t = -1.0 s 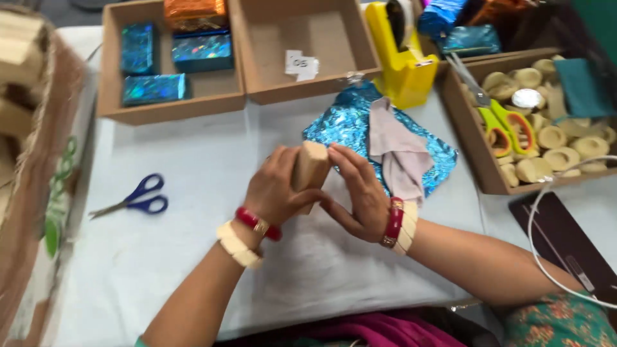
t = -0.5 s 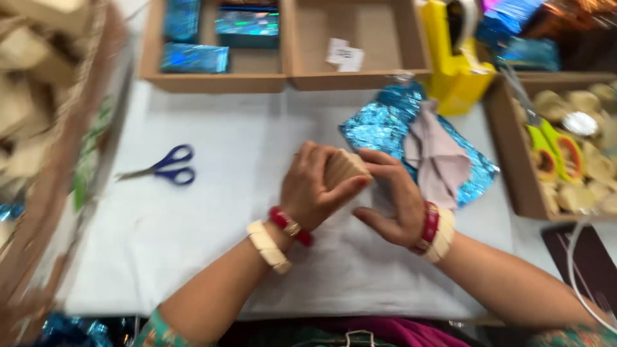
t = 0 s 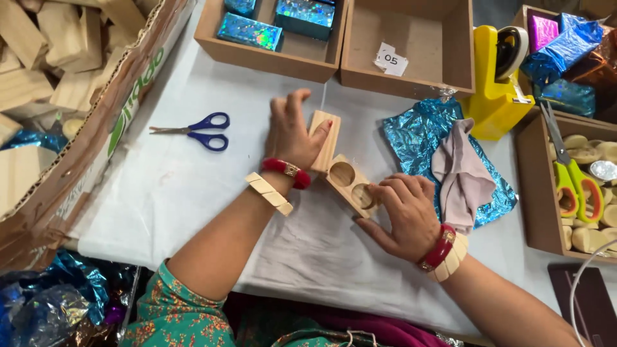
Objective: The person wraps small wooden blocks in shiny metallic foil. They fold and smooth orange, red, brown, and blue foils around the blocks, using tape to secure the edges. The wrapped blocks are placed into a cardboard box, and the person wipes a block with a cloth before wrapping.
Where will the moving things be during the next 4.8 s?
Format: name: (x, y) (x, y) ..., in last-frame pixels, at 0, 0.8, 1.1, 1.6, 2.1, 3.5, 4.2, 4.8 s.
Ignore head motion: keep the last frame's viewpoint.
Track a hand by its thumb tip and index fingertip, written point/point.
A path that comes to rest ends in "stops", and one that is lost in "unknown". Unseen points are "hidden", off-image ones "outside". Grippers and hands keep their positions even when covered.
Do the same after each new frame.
wooden block box with swivel lid: (339, 169) (360, 174) (364, 177) (349, 152) (349, 152) (370, 164) (391, 162) (415, 157)
pale pink cloth: (462, 176) (493, 165) (446, 164) (450, 171) (450, 216) (450, 186) (469, 194) (479, 203)
blue and silver foil sheet: (434, 154) (458, 155) (474, 150) (474, 150) (454, 167) (519, 185) stops
yellow-green and orange scissors: (569, 172) (569, 172) (569, 172) (586, 147) (471, 169) hidden hidden hidden
left hand: (334, 120)/(309, 97) (347, 202)/(363, 157) (348, 200)/(366, 153) (414, 226)/(437, 179) (409, 232)/(415, 229) (367, 203)/(383, 159) (381, 206)/(396, 166) (389, 192)/(393, 133)
right hand: (361, 221)/(372, 186) (504, 153)/(514, 151) (445, 188)/(446, 172) (585, 168)/(612, 152) (484, 176)/(483, 154) (395, 215)/(393, 196) (402, 199)/(409, 187) (406, 205)/(411, 195)

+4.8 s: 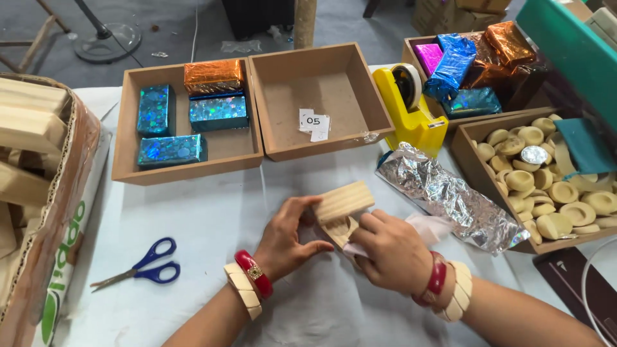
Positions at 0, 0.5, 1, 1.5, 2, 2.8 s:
wooden block box with swivel lid: (342, 212) (332, 230) (327, 239) (327, 237) (333, 244) (341, 257)
pale pink cloth: (415, 231) (392, 237) (345, 274) (345, 262) (370, 243) (372, 234)
left hand: (334, 252)/(317, 196) (342, 267)/(324, 202) (320, 220)/(325, 192) (301, 212)/(325, 203) (306, 219)/(329, 207) (340, 227)/(356, 213)
right hand: (354, 258)/(355, 247) (357, 271)/(346, 263) (339, 278)/(327, 266) (346, 259)/(341, 248) (383, 228)/(372, 212) (381, 220)/(380, 210)

